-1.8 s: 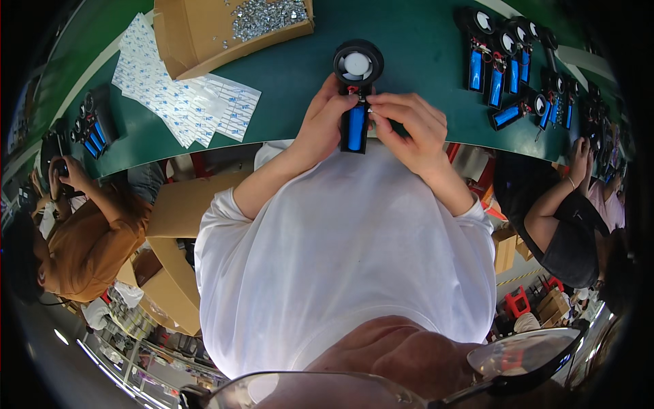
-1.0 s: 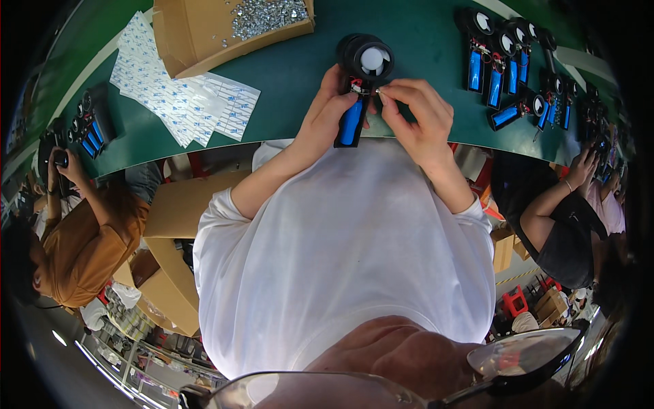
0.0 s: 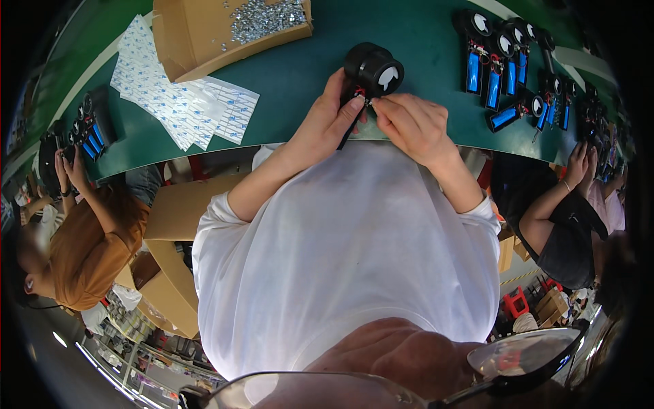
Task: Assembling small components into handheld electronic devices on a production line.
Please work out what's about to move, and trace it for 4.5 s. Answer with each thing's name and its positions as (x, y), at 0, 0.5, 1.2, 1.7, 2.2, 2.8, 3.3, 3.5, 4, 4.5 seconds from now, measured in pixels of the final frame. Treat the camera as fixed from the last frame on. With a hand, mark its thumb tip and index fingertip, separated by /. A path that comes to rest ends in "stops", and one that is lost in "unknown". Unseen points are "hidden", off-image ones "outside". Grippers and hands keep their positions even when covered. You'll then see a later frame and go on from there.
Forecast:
black handheld fan with blue battery: (361, 90) (361, 84) (360, 91) (365, 94) (368, 99) (366, 95) (363, 90) (363, 94) (365, 48) outside
left hand: (361, 99)/(361, 70) (357, 102)/(349, 65) (353, 102)/(349, 66) (357, 111)/(353, 65) (361, 104)/(361, 67) (360, 103)/(355, 64) (354, 104)/(350, 64) (356, 96)/(359, 67) (361, 63)/(351, 17) (368, 83)/(358, 35)
right hand: (383, 108)/(381, 102) (379, 106)/(378, 101) (372, 110)/(373, 101) (373, 113)/(377, 108) (383, 106)/(384, 102) (382, 105)/(381, 98) (377, 107)/(375, 100) (382, 98)/(381, 90) (355, 91)/(372, 62) outside

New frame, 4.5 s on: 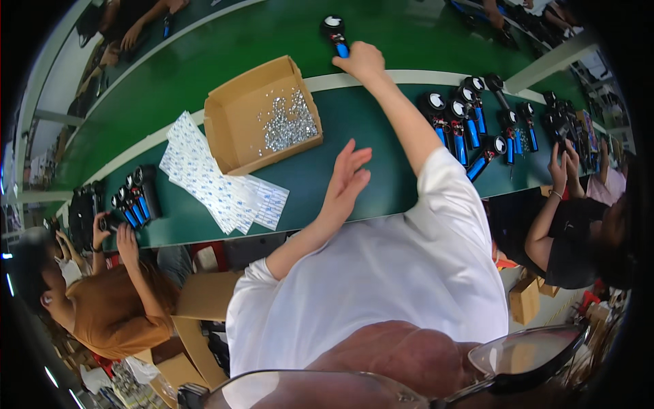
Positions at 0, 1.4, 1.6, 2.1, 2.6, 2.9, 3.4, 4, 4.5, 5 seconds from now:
black handheld fan with blue battery: (337, 37) (290, 57) stops
black handheld fan with blue battery: (437, 123) (398, 139) (378, 146) (371, 155) (370, 164) (366, 163) (369, 164) (367, 163) (371, 167) (381, 164)
left hand: (365, 174)/(352, 140) (392, 152)/(390, 140) (384, 155)/(386, 144) (373, 167)/(372, 144) (361, 164)/(364, 148) (358, 161)/(365, 148) (365, 163)/(369, 153) (367, 161)/(368, 154) (373, 170)/(373, 161) (383, 163)/(382, 154)
right hand: (339, 63)/(354, 60) (405, 168)/(421, 160) (388, 183)/(400, 171) (382, 160)/(385, 149) (381, 172)/(381, 162) (380, 175)/(380, 159) (381, 163)/(381, 153) (383, 169)/(386, 164) (390, 170)/(388, 158) (394, 162)/(395, 156)

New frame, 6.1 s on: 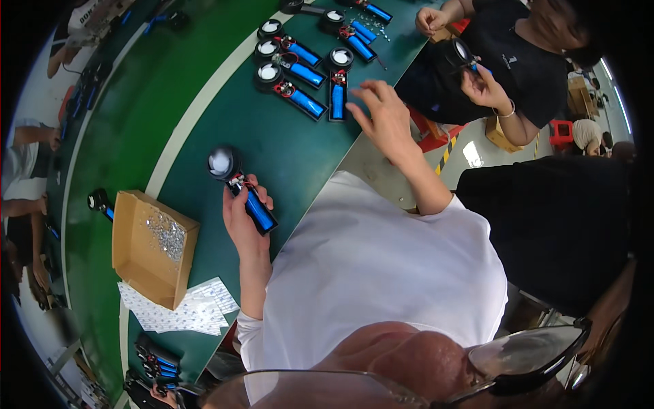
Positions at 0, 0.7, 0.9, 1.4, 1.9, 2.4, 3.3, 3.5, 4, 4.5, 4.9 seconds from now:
black handheld fan with blue battery: (240, 187) (255, 167) (254, 170) (257, 157) (251, 182) (249, 198) (249, 206) (248, 205) (245, 208) (244, 212) (244, 217)
left hand: (245, 189)/(243, 174) (258, 173)/(245, 154) (258, 176)/(245, 157) (262, 164)/(245, 146) (251, 189)/(238, 169) (251, 203)/(238, 186) (250, 218)/(238, 191) (249, 217)/(235, 192) (250, 217)/(230, 196) (254, 225)/(229, 201) (252, 233)/(229, 205)
right hand: (349, 111)/(356, 99) (276, 171)/(267, 154) (268, 169)/(260, 159) (269, 154)/(260, 145) (269, 189)/(260, 188) (268, 203)/(256, 203) (261, 209)/(253, 205) (258, 209)/(252, 205) (254, 207)/(250, 206) (257, 211)/(249, 214) (263, 216)/(259, 221)

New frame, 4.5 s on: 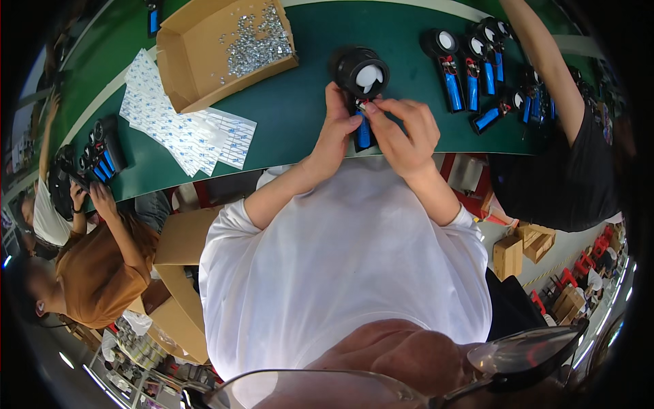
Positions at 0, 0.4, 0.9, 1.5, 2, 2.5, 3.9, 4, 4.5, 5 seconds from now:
black handheld fan with blue battery: (361, 100) (361, 104) (359, 104) (361, 103) (359, 99) (348, 76) (355, 77) (350, 79) (331, 85) (331, 84)
left hand: (359, 119)/(357, 78) (355, 123)/(357, 81) (356, 123)/(354, 79) (359, 118)/(354, 76) (364, 109)/(355, 80) (344, 69)/(354, 63) (351, 72)/(361, 68) (343, 75)/(352, 69) (333, 84)/(339, 75) (331, 83)/(337, 75)
right hand: (373, 112)/(374, 107) (372, 120)/(372, 121) (371, 123)/(369, 123) (375, 119)/(374, 115) (374, 114)/(370, 104) (381, 96)/(384, 83) (493, 94)/(500, 90) (485, 67)/(495, 58) outside outside

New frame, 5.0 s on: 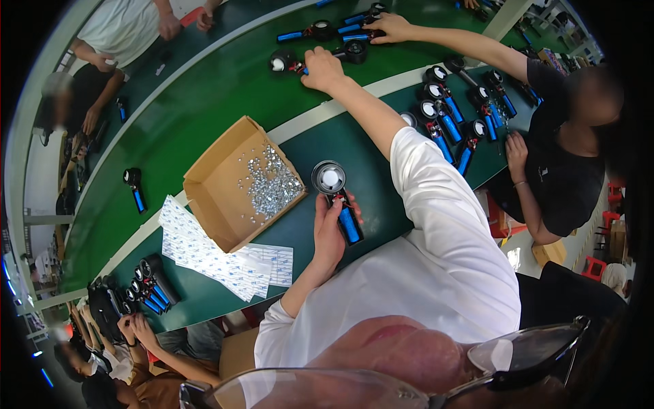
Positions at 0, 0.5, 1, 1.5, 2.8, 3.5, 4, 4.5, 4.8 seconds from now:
black handheld fan with blue battery: (296, 66) (310, 67) (356, 105) (351, 137) (357, 142) (357, 142) (345, 68) (316, 53) (295, 50)
right hand: (304, 79)/(310, 61) (318, 86)/(321, 61) (365, 123)/(368, 99) (362, 153)/(371, 138) (382, 140)/(386, 134) (376, 162)/(376, 142) (359, 87)/(367, 75) (320, 69)/(331, 58) (298, 65)/(308, 53)

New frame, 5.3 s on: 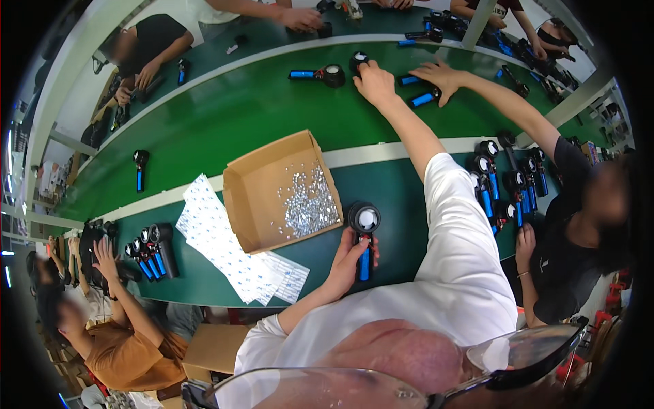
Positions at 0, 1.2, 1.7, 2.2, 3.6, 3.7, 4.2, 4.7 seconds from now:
black handheld fan with blue battery: (364, 239) (364, 241) (363, 242) (363, 240) (369, 236) (372, 236) (373, 249) (366, 251)
black handheld fan with blue battery: (364, 73) (351, 73) (345, 75) (338, 77) hidden hidden hidden hidden
left hand: (365, 239)/(366, 229) (365, 242)/(368, 231) (364, 241)/(368, 231) (362, 242)/(367, 233) (370, 239)/(373, 226) (369, 241)/(372, 227) (362, 255)/(370, 233) (367, 263)/(361, 233)
right hand: (356, 80)/(363, 72) (302, 81)/(297, 75) (345, 80)/(358, 74) (330, 94)/(347, 92) (363, 46)/(364, 35) (372, 87)/(370, 68) (381, 263)/(385, 253) (378, 259)/(376, 254)

